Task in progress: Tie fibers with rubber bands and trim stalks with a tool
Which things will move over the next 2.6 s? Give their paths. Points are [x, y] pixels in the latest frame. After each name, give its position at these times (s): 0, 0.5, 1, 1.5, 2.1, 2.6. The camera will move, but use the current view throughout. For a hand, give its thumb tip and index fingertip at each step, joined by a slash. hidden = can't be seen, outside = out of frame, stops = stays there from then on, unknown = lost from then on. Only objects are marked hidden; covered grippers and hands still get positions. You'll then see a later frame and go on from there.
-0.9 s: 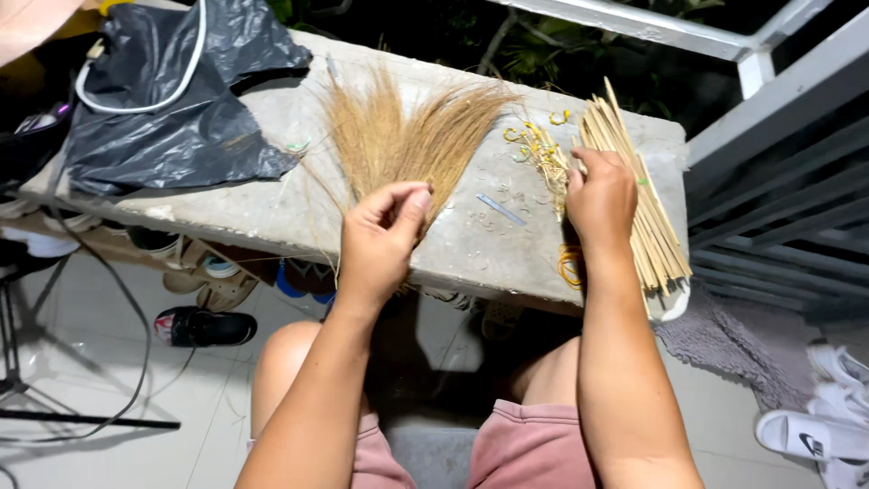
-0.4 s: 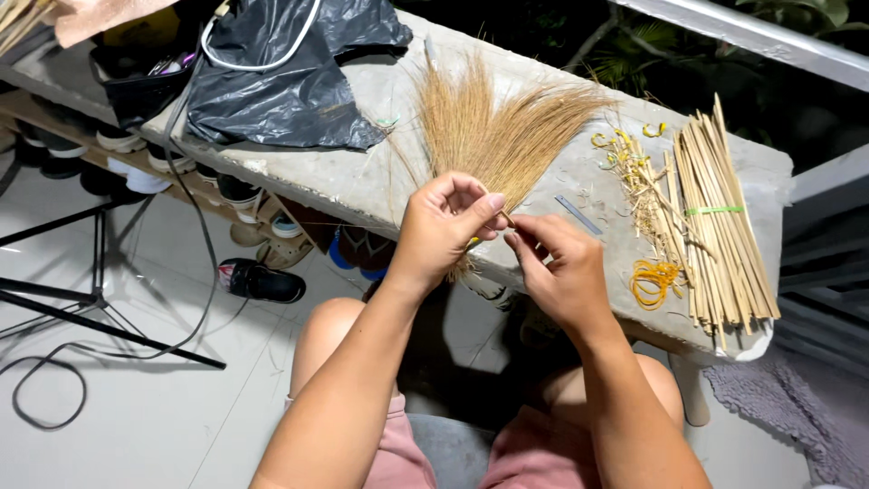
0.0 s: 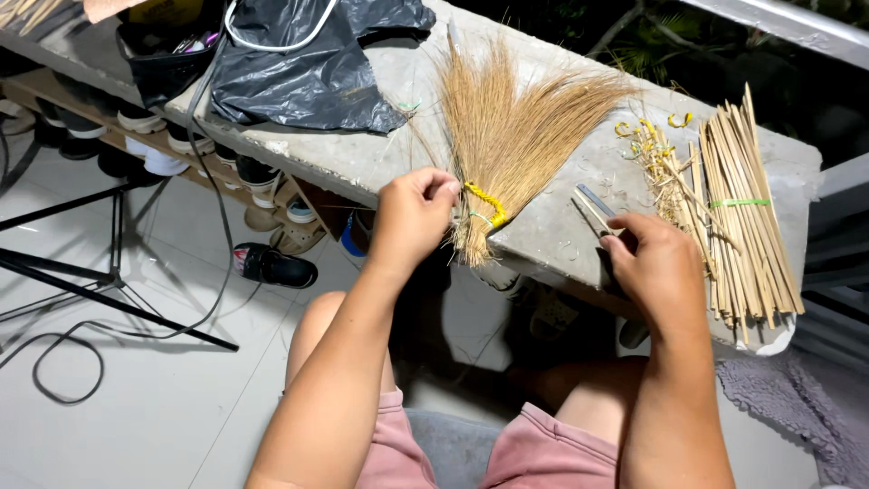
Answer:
tied bundle of tan broom fibers: [505, 143] [506, 139] [540, 129] [562, 134] [565, 133] [573, 139]
left hand: [452, 188]/[458, 188] [466, 204]/[471, 201] [512, 224]/[506, 202] [529, 227]/[533, 211] [535, 222]/[531, 212] [535, 221]/[534, 214]
right hand: [607, 242]/[610, 225] [490, 227]/[499, 208] [511, 242]/[530, 206] [536, 251]/[548, 222] [540, 245]/[544, 226] [545, 250]/[547, 230]

